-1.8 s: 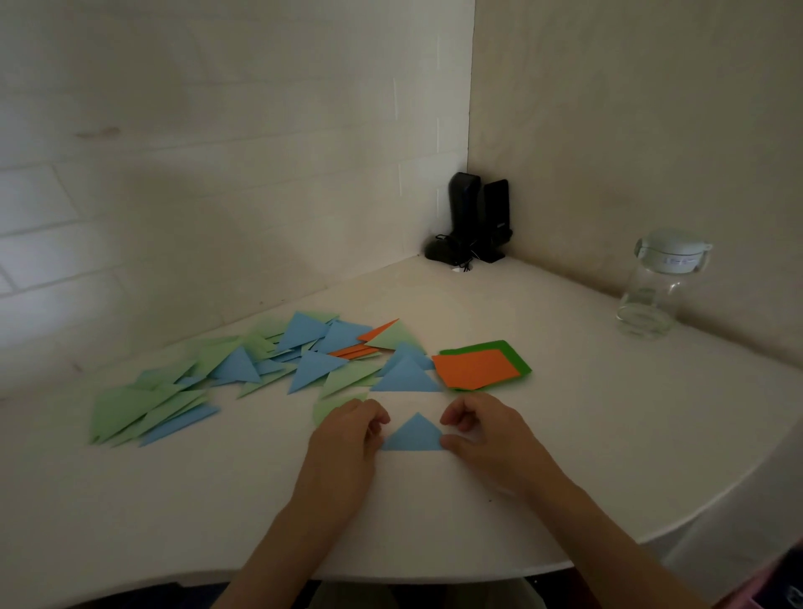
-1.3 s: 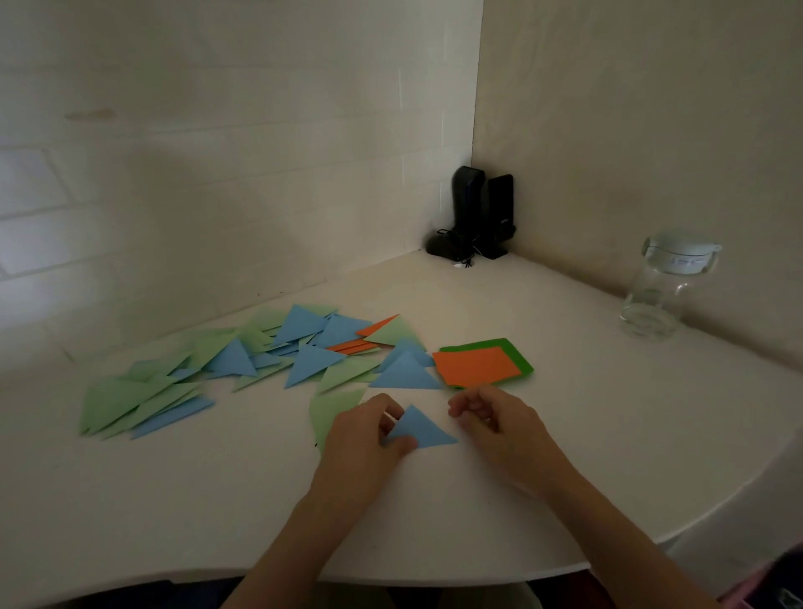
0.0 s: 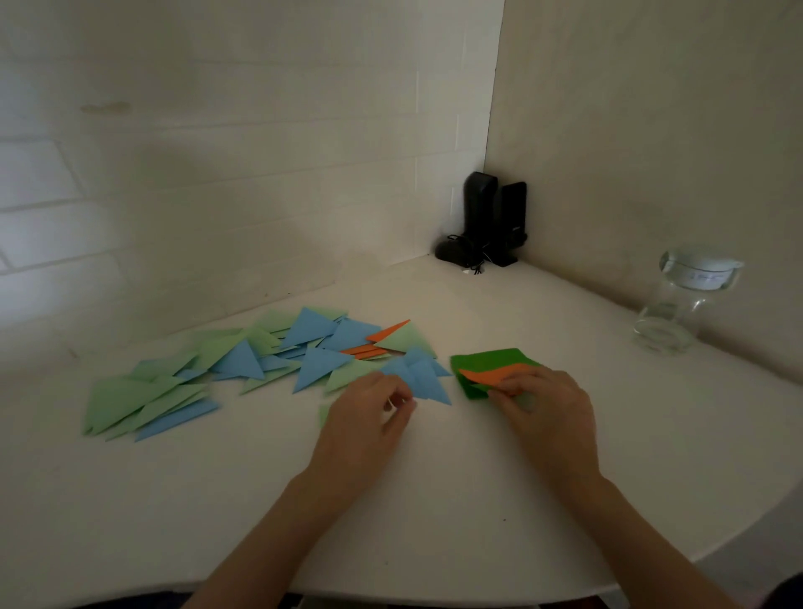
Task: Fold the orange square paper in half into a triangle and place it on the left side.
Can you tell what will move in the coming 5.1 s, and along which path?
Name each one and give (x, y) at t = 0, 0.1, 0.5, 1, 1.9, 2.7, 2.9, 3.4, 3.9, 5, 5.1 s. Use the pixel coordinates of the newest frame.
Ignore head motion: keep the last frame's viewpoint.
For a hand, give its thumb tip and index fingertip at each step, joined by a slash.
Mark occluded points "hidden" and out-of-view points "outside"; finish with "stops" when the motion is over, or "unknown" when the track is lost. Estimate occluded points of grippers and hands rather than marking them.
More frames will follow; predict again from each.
orange paper: (497, 374) (496, 380) (501, 370) (453, 428) (450, 431) (442, 442) (442, 443) (445, 441) (447, 441) (417, 449) (416, 448)
left hand: (408, 402)/(409, 402) (423, 419)/(422, 413) (421, 405)/(421, 394) (430, 458)/(427, 444) (423, 445)/(422, 432) (423, 460)/(429, 461) (425, 463)/(428, 468) (435, 447)/(416, 448) (424, 452)/(405, 455) (398, 461)/(403, 455) (398, 460)/(392, 452)
right hand: (493, 392)/(494, 389) (489, 397)/(498, 402) (502, 379)/(502, 375) (445, 458)/(453, 461) (458, 456)/(453, 432) (445, 463)/(452, 454) (450, 464)/(454, 461) (454, 459)/(472, 468) (462, 459)/(472, 424) (436, 458)/(440, 451) (433, 454)/(441, 454)

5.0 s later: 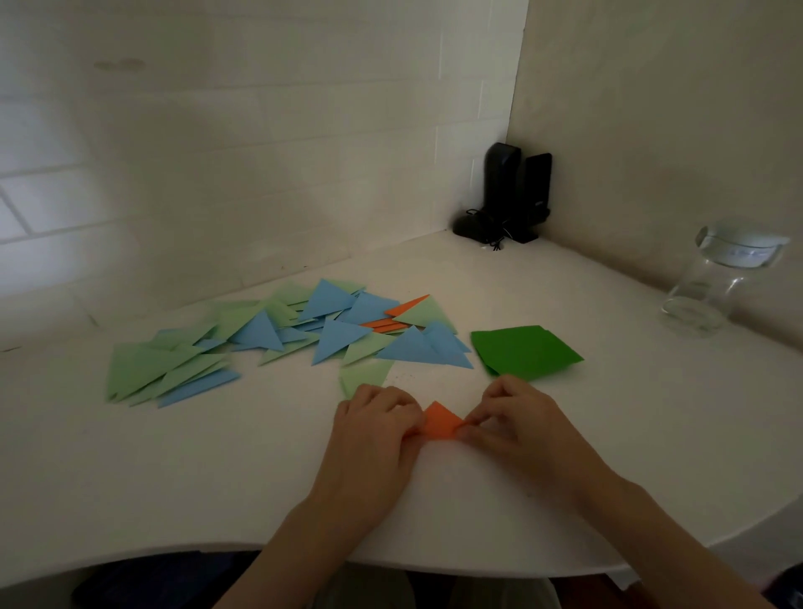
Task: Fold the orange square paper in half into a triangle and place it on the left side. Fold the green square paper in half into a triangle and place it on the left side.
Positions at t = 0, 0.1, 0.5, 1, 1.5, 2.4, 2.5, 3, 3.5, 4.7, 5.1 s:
orange paper: (439, 423) (438, 422) (439, 416) (437, 424) (441, 421) (375, 376) (375, 375) (370, 369) stops
dark green paper: (526, 352) (526, 352) (526, 352) (526, 352) (526, 352) (514, 344) (513, 344) (514, 345) (515, 349) (460, 407) (450, 419)
left hand: (419, 434)/(424, 429) (418, 433)/(413, 426) (435, 415)/(412, 421) (413, 420)/(405, 407) (442, 417)/(431, 390) (367, 370)/(357, 360) (367, 370)/(357, 359) (441, 413)/(435, 389) (438, 412)/(432, 388) (433, 424)/(438, 417) (418, 452)/(447, 420)
right hand: (457, 432)/(461, 426) (454, 428)/(462, 429) (443, 427)/(466, 434) (467, 432)/(479, 417) (472, 433)/(477, 429) (505, 367)/(506, 360) (509, 369)/(507, 363) (518, 372)/(520, 374) (505, 371)/(510, 371) (464, 425)/(466, 413) (457, 424)/(465, 433)

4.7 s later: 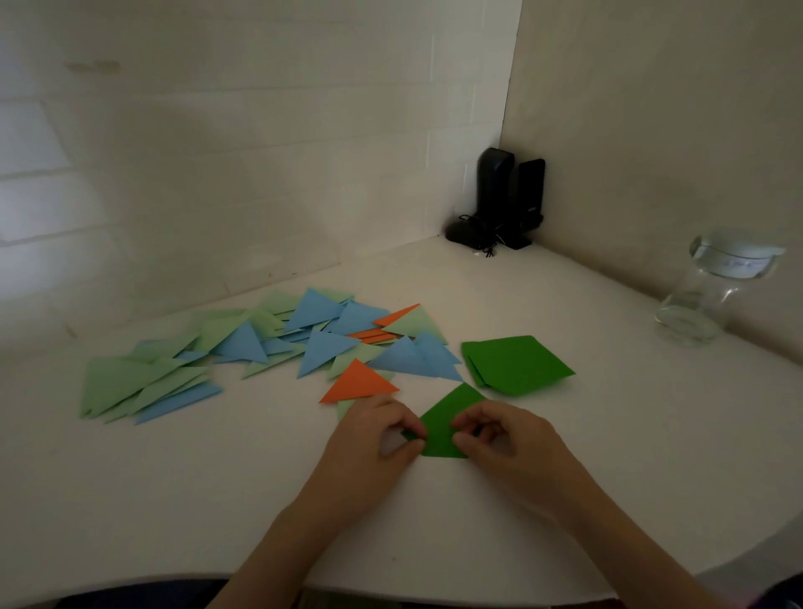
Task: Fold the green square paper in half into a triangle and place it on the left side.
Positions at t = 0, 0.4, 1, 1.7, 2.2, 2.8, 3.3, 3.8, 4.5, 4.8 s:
dark green paper: (449, 423) (439, 438) (443, 432) (448, 434) (457, 436) (462, 442) (442, 435) (440, 435) (443, 438) (446, 442)
left hand: (421, 440)/(426, 433) (404, 471)/(435, 437) (443, 455)/(414, 448) (425, 437)/(409, 428) (458, 451)/(455, 433) (441, 457)/(447, 451) (436, 443)/(413, 438) (439, 435)/(406, 438) (451, 430)/(431, 409) (443, 428)/(440, 411)
right hand: (454, 441)/(455, 429) (446, 442)/(454, 452) (454, 453)/(465, 462) (465, 458)/(467, 422) (464, 411)/(463, 396) (464, 454)/(456, 428) (448, 439)/(463, 443) (446, 440)/(474, 431) (465, 448)/(472, 434) (465, 449)/(475, 438)

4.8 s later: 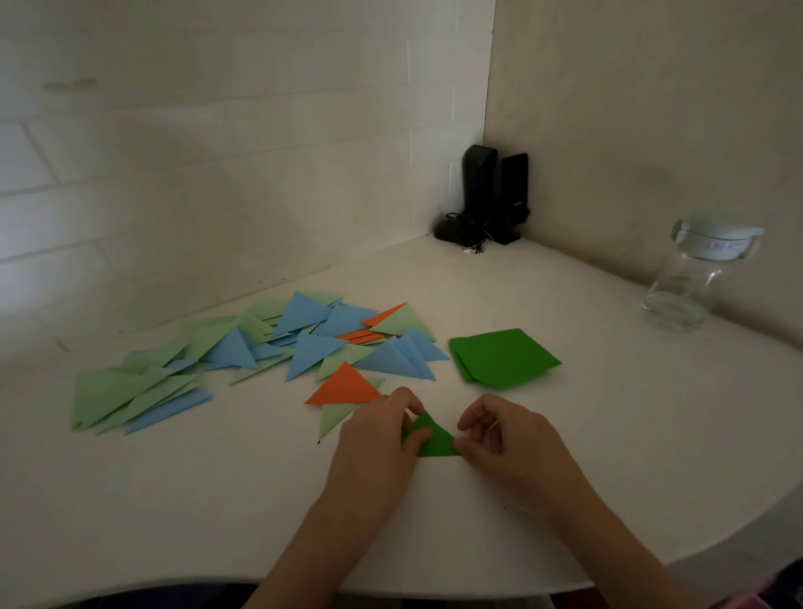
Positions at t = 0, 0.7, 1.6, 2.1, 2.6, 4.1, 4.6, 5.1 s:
dark green paper: (432, 437) (337, 400) (325, 392) stops
dark green paper: (506, 358) (492, 351) (454, 415) (454, 410) (447, 414) (439, 422) stops
left hand: (430, 423)/(427, 407) (336, 391)/(328, 379) (445, 463)/(430, 444) (437, 447)/(421, 448) (436, 451)/(431, 425) (429, 441)/(404, 429) (435, 434)/(404, 438) (410, 443)/(422, 434)
right hand: (453, 443)/(461, 432) (487, 377)/(490, 374) (438, 457)/(438, 455) (434, 447)/(441, 447) (437, 454)/(447, 437) (450, 450)/(466, 459) (444, 449)/(465, 436) (461, 450)/(463, 427)

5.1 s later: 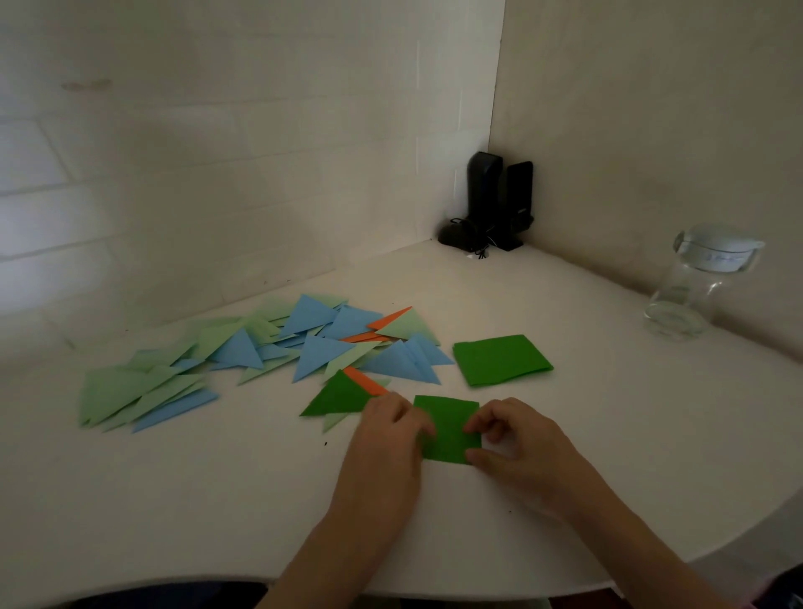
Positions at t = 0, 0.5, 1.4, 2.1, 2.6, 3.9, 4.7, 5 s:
dark green paper: (448, 428) (453, 437) (428, 434) (433, 425) (432, 428) (342, 397) (331, 394) (331, 394)
dark green paper: (501, 359) (501, 359) (501, 359) (501, 359) (501, 359) (501, 359) (496, 372) (460, 437)
left hand: (415, 445)/(428, 437) (482, 470)/(451, 440) (412, 440)/(395, 432) (423, 420)/(397, 426) (393, 422)/(397, 422) (333, 398)/(332, 374) (449, 430)/(454, 397) (439, 457)/(441, 446)
right hand: (466, 453)/(468, 431) (467, 410)/(482, 386) (443, 450)/(455, 443) (439, 432)/(465, 431) (462, 440)/(467, 426) (471, 373)/(478, 370) (472, 413)/(504, 411) (442, 479)/(470, 465)

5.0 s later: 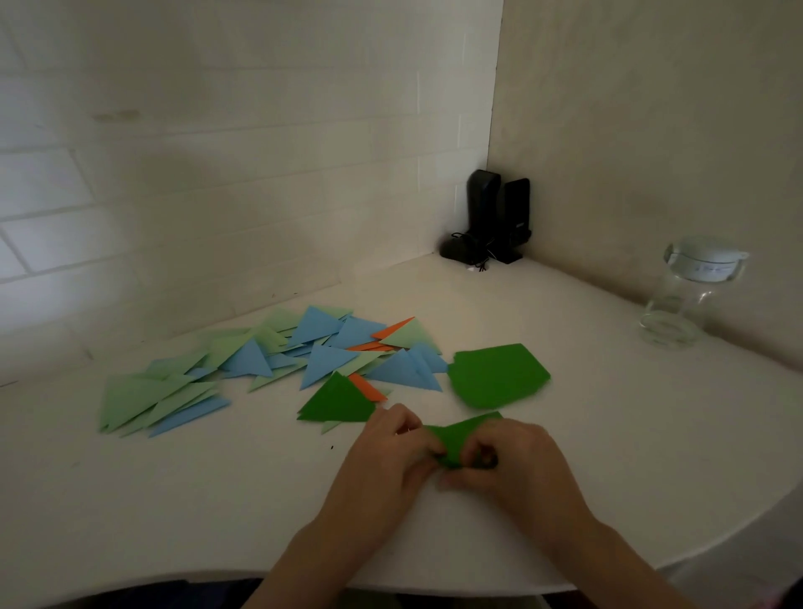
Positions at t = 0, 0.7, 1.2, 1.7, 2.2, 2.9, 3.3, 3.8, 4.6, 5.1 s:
dark green paper: (459, 439) (465, 445) (450, 450) (431, 437) (442, 431) (440, 428) (442, 433) (451, 436) (418, 440) (415, 431)
left hand: (440, 459)/(442, 449) (448, 459)/(436, 455) (426, 473)/(441, 443) (419, 460)/(426, 459) (443, 457)/(432, 449) (442, 439)/(415, 444) (424, 443)/(412, 432) (459, 450)/(450, 461) (406, 456)/(402, 456) (405, 435)/(386, 444)
right hand: (443, 480)/(470, 467) (457, 473)/(461, 444) (439, 472)/(449, 459) (436, 451)/(439, 454) (445, 464)/(456, 461) (445, 458)/(469, 458) (462, 460)/(467, 437) (501, 457)/(476, 426) (423, 452)/(430, 437) (418, 444)/(446, 447)

